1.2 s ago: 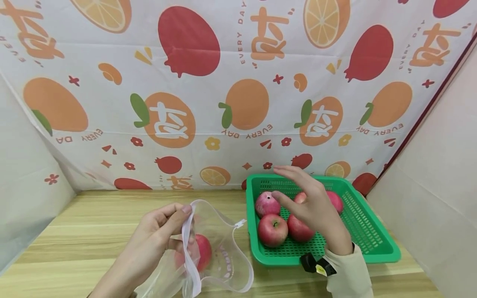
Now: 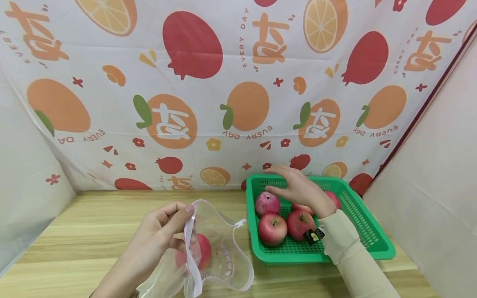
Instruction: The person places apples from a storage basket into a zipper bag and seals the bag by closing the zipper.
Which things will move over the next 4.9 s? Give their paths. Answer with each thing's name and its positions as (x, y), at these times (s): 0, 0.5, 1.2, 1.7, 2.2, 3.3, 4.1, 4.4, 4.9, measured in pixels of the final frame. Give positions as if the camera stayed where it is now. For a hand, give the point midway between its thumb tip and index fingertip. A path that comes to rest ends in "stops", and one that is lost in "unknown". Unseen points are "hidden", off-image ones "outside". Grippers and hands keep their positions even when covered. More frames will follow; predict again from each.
pink striped apple: (268, 204) (268, 204) (268, 204) (266, 204) (267, 204) (268, 205) (267, 200) (268, 195) (267, 191)
right hand: (252, 182) (250, 190) (250, 196) (249, 199) (249, 200) (249, 204) (249, 200) (250, 196) (249, 192)

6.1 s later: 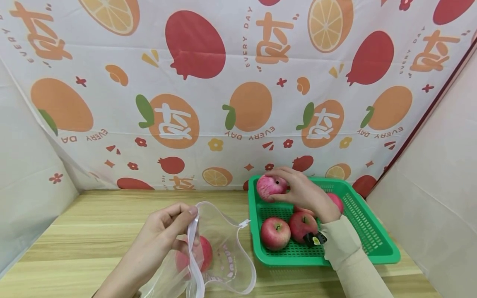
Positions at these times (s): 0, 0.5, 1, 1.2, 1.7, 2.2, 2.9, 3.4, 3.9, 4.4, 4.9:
pink striped apple: (272, 187) (274, 186) (274, 187) (275, 187) (278, 187) (283, 189) (286, 196) (284, 198) (283, 199) (276, 203) (269, 206)
right hand: (254, 188) (257, 187) (258, 189) (259, 189) (264, 190) (269, 192) (272, 202) (272, 207) (273, 208) (264, 214) (257, 217)

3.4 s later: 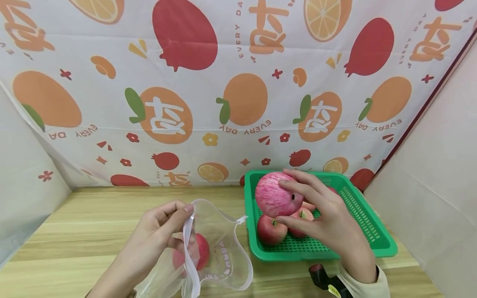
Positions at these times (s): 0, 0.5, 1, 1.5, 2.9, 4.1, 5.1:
pink striped apple: (279, 195) (278, 196) (271, 200) (263, 204) (242, 222) (228, 234) (225, 239)
right hand: (267, 204) (267, 206) (258, 212) (251, 215) (230, 237) (217, 249) (212, 254)

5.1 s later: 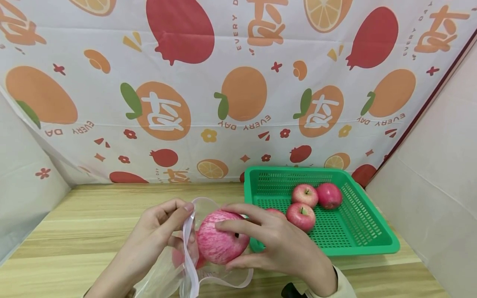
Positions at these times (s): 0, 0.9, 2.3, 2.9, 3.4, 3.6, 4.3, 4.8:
pink striped apple: (223, 237) (219, 241) (212, 256) stops
right hand: (209, 252) (205, 258) (206, 256) (227, 227) (248, 208) (251, 203) (261, 199) (264, 193)

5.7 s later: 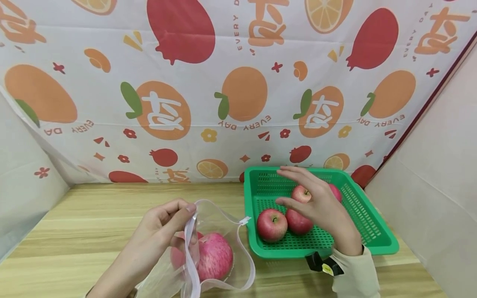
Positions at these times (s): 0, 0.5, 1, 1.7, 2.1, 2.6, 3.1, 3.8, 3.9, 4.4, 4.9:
right hand: (266, 190) (261, 187) (257, 190) (254, 204) (252, 205) (250, 211) (249, 220) (250, 232) stops

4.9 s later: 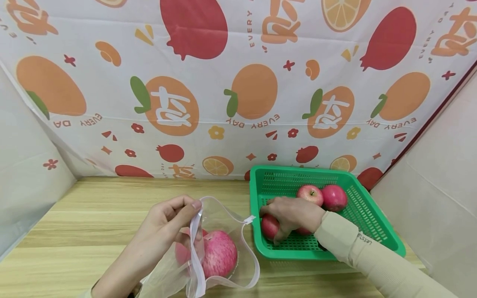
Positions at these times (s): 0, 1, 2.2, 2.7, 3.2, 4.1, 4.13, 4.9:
red apple with stem: (275, 226) (276, 226) (277, 222) (277, 218) (277, 213) (277, 208) (277, 208) (280, 205)
right hand: (256, 233) (257, 233) (257, 227) (256, 222) (256, 215) (257, 211) (257, 211) (261, 207)

